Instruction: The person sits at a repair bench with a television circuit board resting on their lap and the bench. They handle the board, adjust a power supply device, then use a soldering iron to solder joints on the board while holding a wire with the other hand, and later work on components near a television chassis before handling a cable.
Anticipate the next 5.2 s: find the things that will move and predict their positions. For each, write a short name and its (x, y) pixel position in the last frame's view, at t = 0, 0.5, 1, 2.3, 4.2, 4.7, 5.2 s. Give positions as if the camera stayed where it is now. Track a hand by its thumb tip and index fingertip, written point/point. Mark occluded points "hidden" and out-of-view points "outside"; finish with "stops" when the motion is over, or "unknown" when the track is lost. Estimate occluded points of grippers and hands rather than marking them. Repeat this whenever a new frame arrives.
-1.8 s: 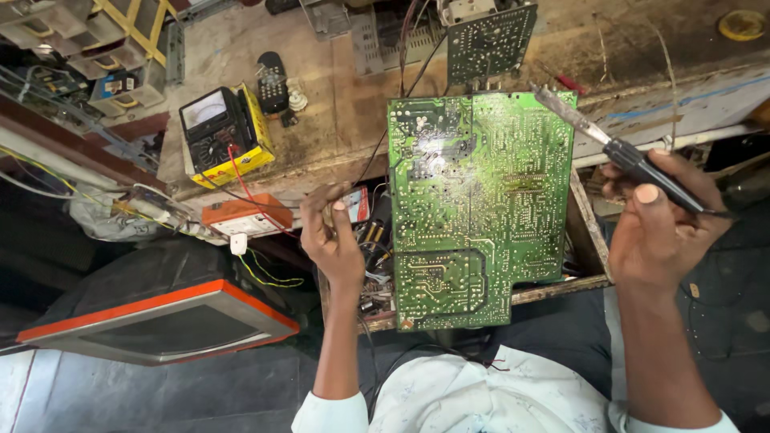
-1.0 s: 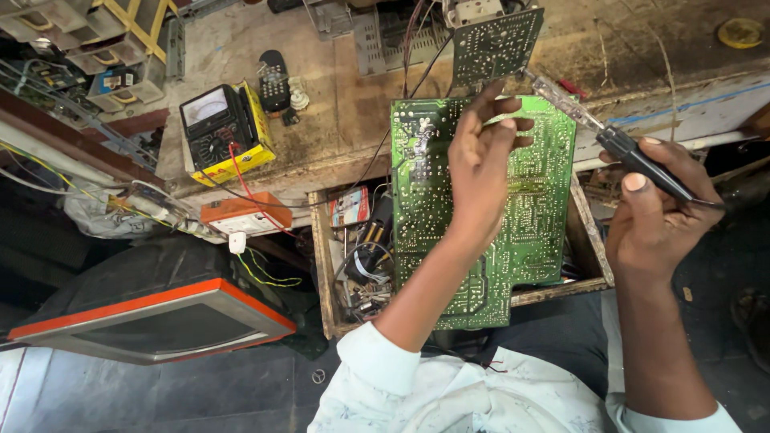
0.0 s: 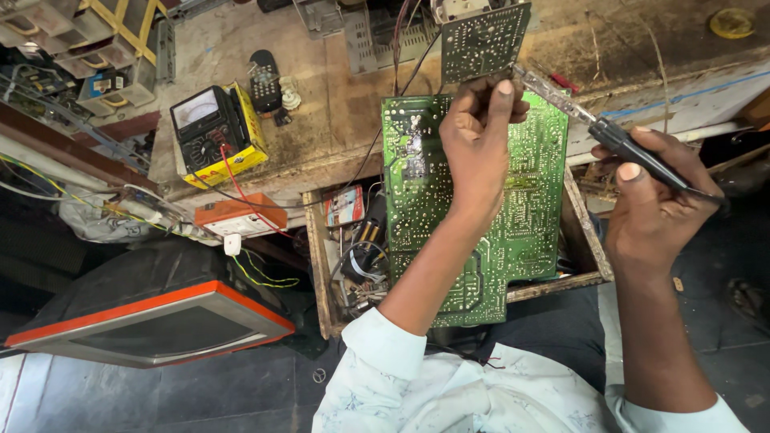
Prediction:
large green circuit board: (474, 207) (474, 207) (474, 207) (474, 207) (464, 191) (456, 185) (440, 183)
black-handled soldering iron: (611, 136) (609, 142) (602, 152) (610, 132) hidden hidden hidden
left hand: (505, 89)/(510, 84) (506, 89)/(511, 86) (506, 88)/(511, 86) (504, 87)/(510, 86) (543, 275)/(572, 215) (512, 276)/(548, 243) (500, 297)/(516, 250)
right hand: (624, 163)/(642, 137) (620, 169)/(636, 142) (613, 176)/(629, 148) (627, 158)/(637, 133) unknown

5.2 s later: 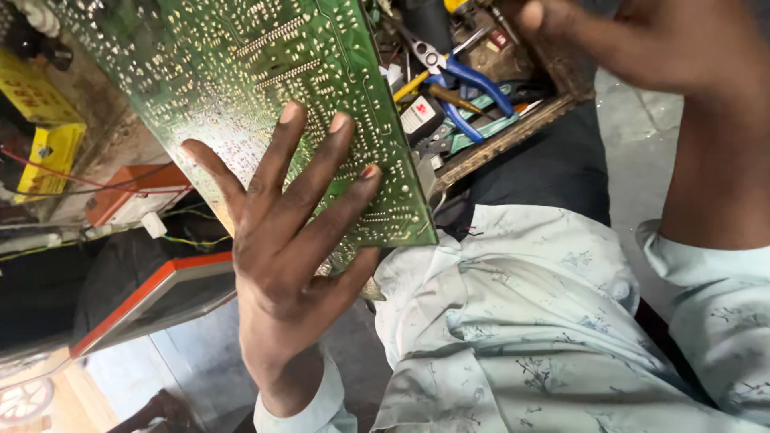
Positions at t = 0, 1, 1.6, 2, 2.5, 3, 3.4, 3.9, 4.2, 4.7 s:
large green circuit board: (259, 96) (231, 140) (231, 142) (240, 140) (247, 124) (245, 86) (264, 93) (300, 99) (321, 85) (348, 96)
blue-handled cutting pliers: (457, 82) hidden (409, 94) (411, 78) (400, 92) (415, 138) (415, 138) (415, 138) hidden hidden
left hand: (380, 244)/(375, 178) (276, 278)/(273, 231) (239, 276)/(261, 239) (248, 257)/(262, 240) (241, 250)/(259, 231) (316, 246)/(325, 208) (349, 237)/(360, 199) (355, 243)/(384, 193) (390, 209)/(417, 148) (424, 207)/(434, 162)

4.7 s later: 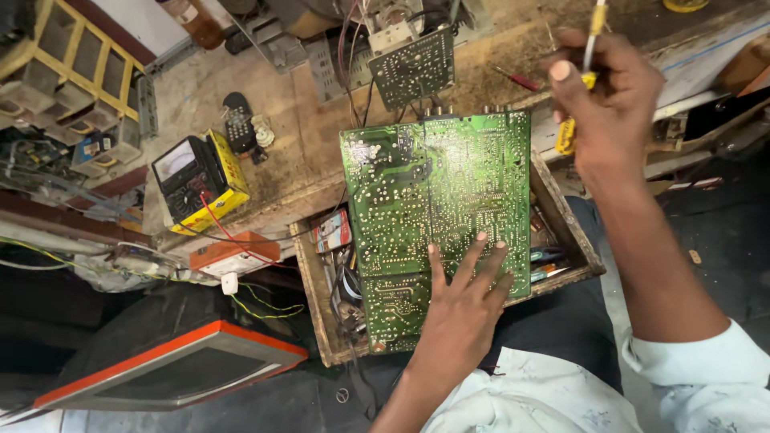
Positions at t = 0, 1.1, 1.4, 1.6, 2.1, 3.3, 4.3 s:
yellow-handled screwdriver: (585, 79) hidden hidden outside outside outside outside
left hand: (496, 309)/(509, 279) (432, 337)/(439, 321) (389, 233)/(384, 193) (373, 91)/(360, 38) outside outside outside

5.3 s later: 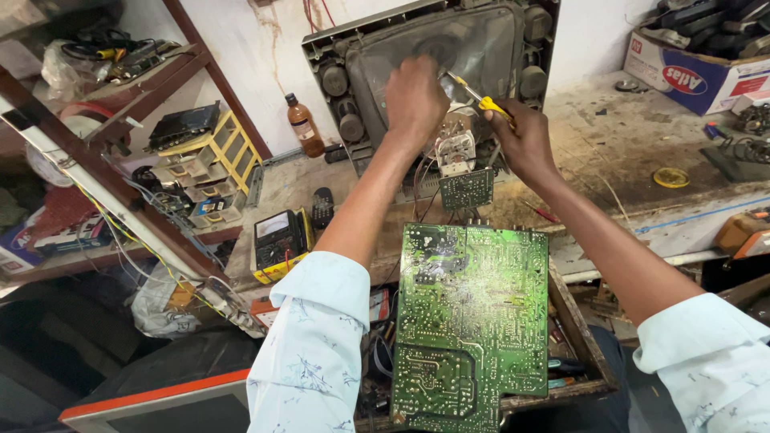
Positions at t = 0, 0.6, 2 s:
yellow-handled screwdriver: (484, 102) (480, 64) (481, 69)
left hand: (428, 84)/(431, 77) (431, 85)/(424, 75) (433, 61)/(445, 46)
right hand: (484, 109)/(488, 101) (483, 64)/(487, 68) (483, 70)/(493, 76)

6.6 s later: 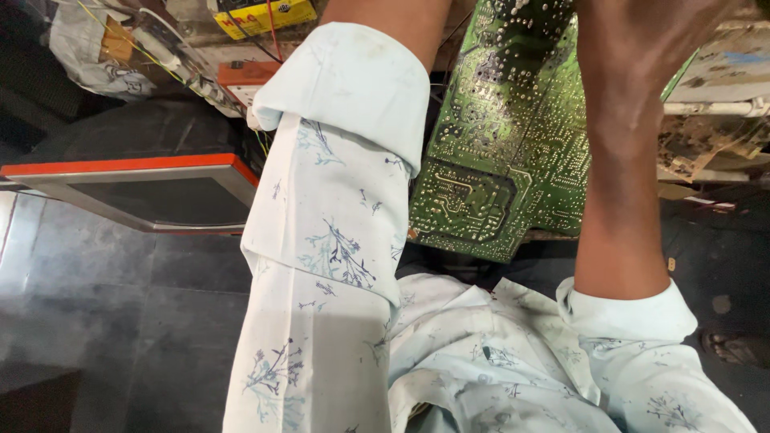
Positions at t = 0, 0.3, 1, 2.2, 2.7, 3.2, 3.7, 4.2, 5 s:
black power cable: hidden hidden hidden hidden (335, 332) (380, 300) (354, 295) (418, 315) (416, 343)

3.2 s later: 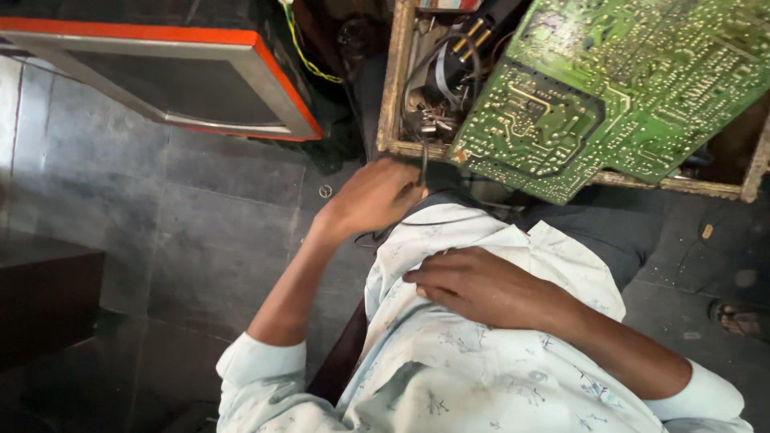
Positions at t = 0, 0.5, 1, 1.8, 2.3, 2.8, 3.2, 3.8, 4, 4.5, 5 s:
black power cable: (409, 221) (387, 211) (451, 242) (456, 271) (462, 281) (383, 217) (361, 236) (428, 241) (468, 274) (412, 230) (416, 254)
left hand: (425, 195)/(410, 191) (412, 263)/(414, 257) (418, 249)/(415, 243) (416, 264)/(402, 181) (488, 283)/(509, 241) (452, 244)/(435, 234) (426, 272)/(421, 262) (436, 232)/(387, 141) (478, 319)/(505, 212) (477, 302)/(485, 272) (465, 254)/(460, 224)
right hand: (422, 293)/(407, 281) (415, 292)/(406, 250) (512, 276)/(483, 267) (523, 277)/(551, 276) (485, 311)/(472, 284) (411, 271)/(409, 245) (408, 281)/(396, 263) (519, 269)/(523, 252) (525, 301)/(542, 299) (428, 321)/(444, 288) (485, 273)/(498, 239)

